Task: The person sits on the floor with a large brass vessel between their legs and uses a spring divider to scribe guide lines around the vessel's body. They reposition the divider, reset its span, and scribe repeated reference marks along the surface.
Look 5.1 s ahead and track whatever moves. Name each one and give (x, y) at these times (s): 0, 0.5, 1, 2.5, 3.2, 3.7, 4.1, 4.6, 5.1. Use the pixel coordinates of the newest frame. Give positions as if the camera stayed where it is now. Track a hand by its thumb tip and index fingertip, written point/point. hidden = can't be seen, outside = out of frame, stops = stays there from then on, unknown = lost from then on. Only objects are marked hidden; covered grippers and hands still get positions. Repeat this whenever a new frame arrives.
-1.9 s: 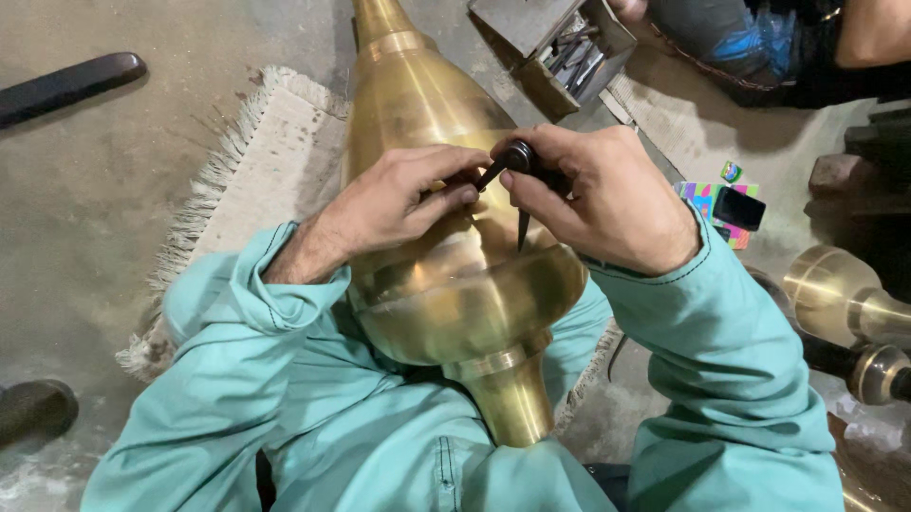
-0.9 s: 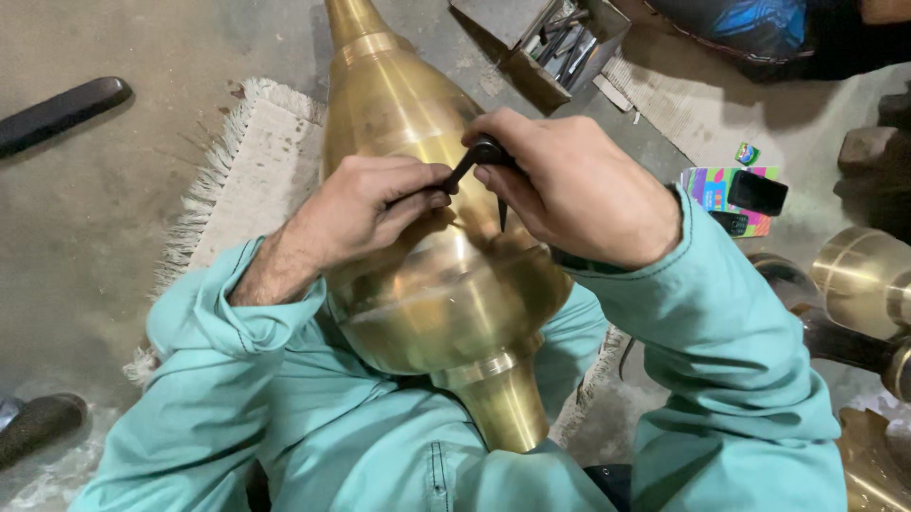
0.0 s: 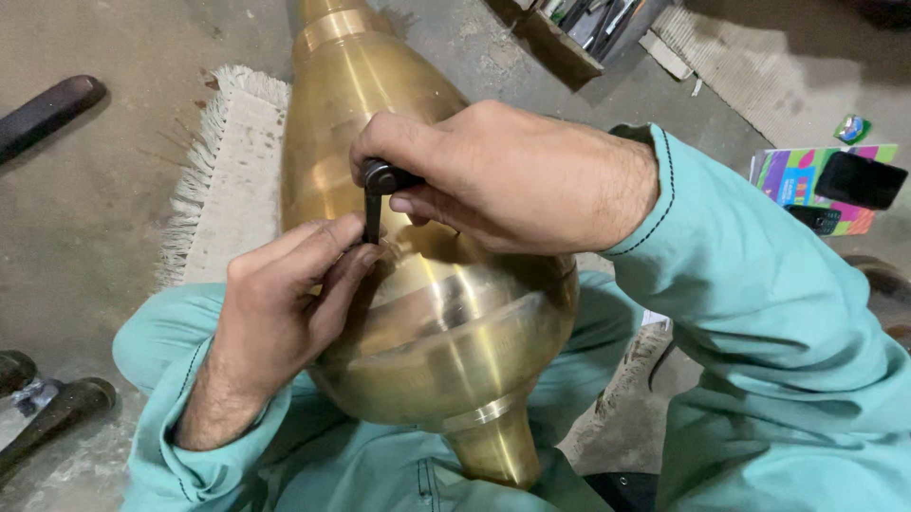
black metal divider: (380, 188) (382, 189) (391, 176) (424, 238) (348, 324) (345, 318) (402, 270) (397, 259) hidden
left hand: (373, 257)/(365, 220) (376, 259)/(364, 220) (376, 255)/(368, 218) (376, 263)/(395, 228) (349, 302)/(364, 272) (347, 300)/(363, 269) (364, 287)/(375, 260) (369, 284)/(383, 250) (320, 291)/(314, 211)
right hand: (398, 212)/(375, 167) (387, 219)/(395, 185) (383, 208)/(392, 179) (380, 271)/(373, 221) (317, 352)/(300, 300) (312, 349)/(290, 287) (393, 302)/(361, 228) (371, 304)/(331, 224) (78, 325)/(104, 208)

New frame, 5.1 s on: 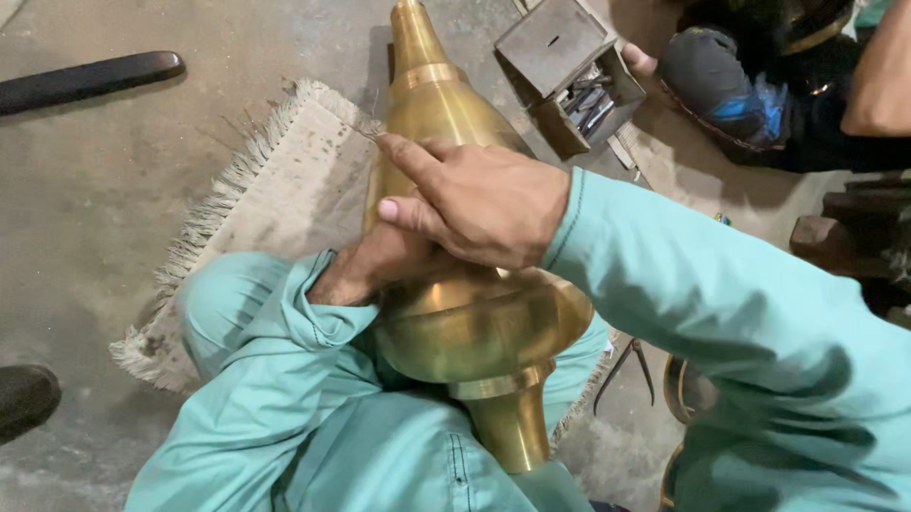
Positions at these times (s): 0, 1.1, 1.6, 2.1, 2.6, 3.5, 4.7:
black metal divider: hidden hidden (435, 220) (488, 162) (487, 192) (538, 185) (503, 226)
left hand: (485, 239)/(492, 184) (463, 250)/(499, 208) (458, 213)/(485, 195) (437, 164)/(460, 96) (501, 244)/(485, 226) (510, 230)/(508, 224) (497, 242)/(504, 227)
right hand: (375, 216)/(383, 146) (457, 262)/(420, 240) (448, 235)/(432, 188) (467, 172)/(504, 140) (475, 163)/(486, 137) (522, 177)/(527, 161) (477, 254)/(484, 197)

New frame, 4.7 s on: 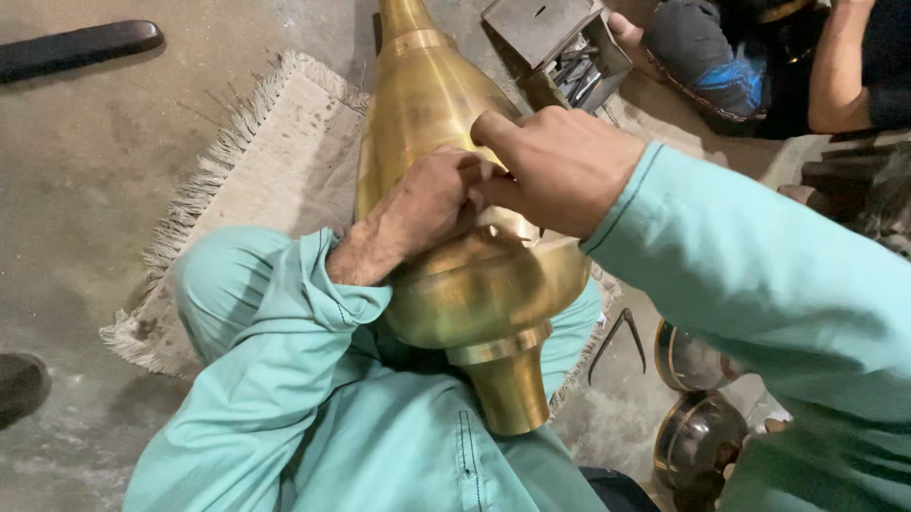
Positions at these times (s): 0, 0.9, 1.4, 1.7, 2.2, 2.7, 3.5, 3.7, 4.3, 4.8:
black metal divider: (504, 176) (457, 177) (433, 177) (447, 142) (496, 132) (532, 155) (520, 226) (521, 153) (612, 193) (593, 201)
left hand: (498, 195)/(504, 181) (463, 206)/(480, 177) (460, 146)/(480, 114) (416, 100)/(428, 58) (511, 179)/(488, 150) (511, 186)/(504, 177) (482, 195)/(493, 178) (504, 177)/(505, 164) (388, 138)/(388, 125) (385, 119)/(413, 131)
right hand: (482, 202)/(485, 147) (471, 227)/(445, 191) (439, 187)/(428, 140) (439, 154)/(449, 112) (493, 104)/(477, 90) (517, 118)/(525, 84) (474, 168)/(499, 117) (501, 157)/(506, 118) (631, 187)/(625, 174) (610, 194)/(606, 182)

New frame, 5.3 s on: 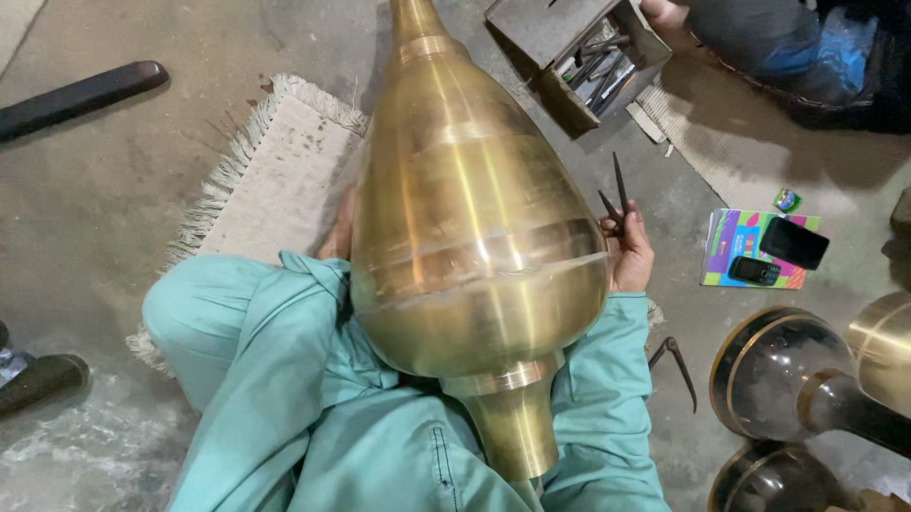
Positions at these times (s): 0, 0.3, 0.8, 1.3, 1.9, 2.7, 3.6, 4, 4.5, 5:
large brass vessel: (473, 235) (469, 239) (446, 240) (442, 252) stops
black metal divider: (619, 206) (604, 216) (587, 227) (629, 249) (485, 200) (485, 209) (442, 264) (474, 212) (479, 215) (471, 233)
left hand: (385, 135)/(413, 132) (360, 125)/(414, 134) (350, 121)/(344, 106) (413, 181)/(427, 155) (447, 230)/(461, 194) (439, 226)/(456, 203) (421, 254)/(446, 230) (434, 230)/(455, 204) (432, 232)/(455, 207) (428, 236)/(457, 214)
right hand: (640, 198)/(632, 183) (625, 210)/(614, 194) (588, 225)/(584, 215) (654, 245)/(645, 226) (471, 208)/(480, 169) (469, 222)/(470, 174) (409, 284)/(419, 229) (457, 228)/(452, 166) (466, 232)/(463, 181) (450, 258)/(457, 202)

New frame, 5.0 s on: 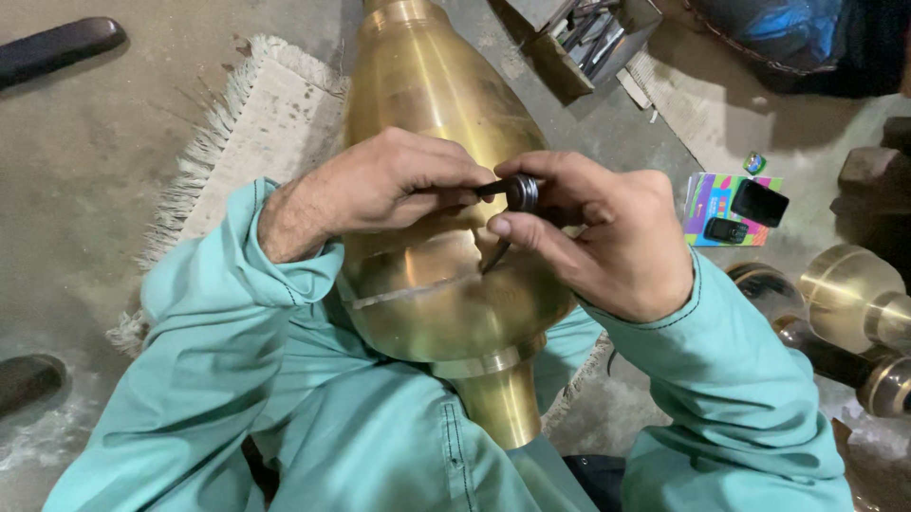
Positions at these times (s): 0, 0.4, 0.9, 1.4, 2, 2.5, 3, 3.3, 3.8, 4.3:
black metal divider: (514, 199) (484, 226) (481, 229) (489, 207) (521, 189) (519, 165) (506, 112) (501, 112) (485, 129) (488, 149)
left hand: (462, 205)/(492, 181) (453, 220)/(483, 195) (450, 220)/(480, 196) (454, 212)/(482, 187) (466, 201)/(485, 180) (463, 196)/(478, 167) (468, 180)/(469, 152) (468, 181)/(466, 154) (463, 185)/(463, 154) (455, 188)/(469, 159)
right hand: (501, 224)/(508, 168) (467, 250)/(485, 204) (462, 252)/(477, 200) (479, 231)/(484, 178) (519, 206)/(518, 151) (526, 181)/(516, 122) (532, 129)/(509, 60) (529, 124)/(504, 68) (511, 146)/(489, 92) (369, 95)/(357, 18)

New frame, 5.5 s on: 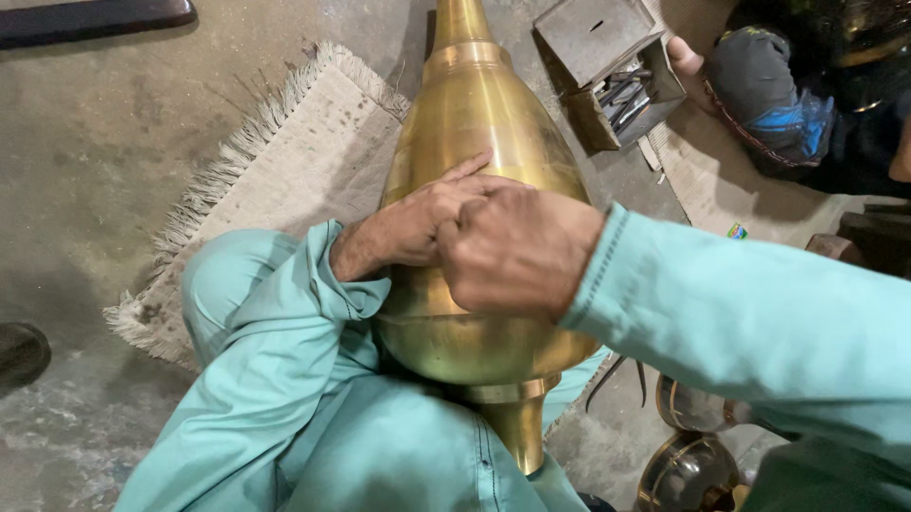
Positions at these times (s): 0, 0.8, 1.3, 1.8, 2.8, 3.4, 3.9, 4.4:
black metal divider: hidden (475, 189) (543, 190) (527, 180) hidden hidden hidden (469, 263)
left hand: (497, 256)/(524, 220) (471, 150)/(508, 111) (505, 245)/(499, 217) (539, 225)/(524, 221) (514, 267)/(524, 248) (513, 253)/(533, 237) (497, 265)/(507, 253) (488, 223)/(505, 181)
right hand: (483, 265)/(479, 234) (481, 207)/(502, 166) (540, 159)/(574, 148) (534, 166)/(502, 165) (531, 251)/(567, 219) (542, 289)/(538, 229) (554, 302)/(543, 289) (480, 247)/(437, 193)

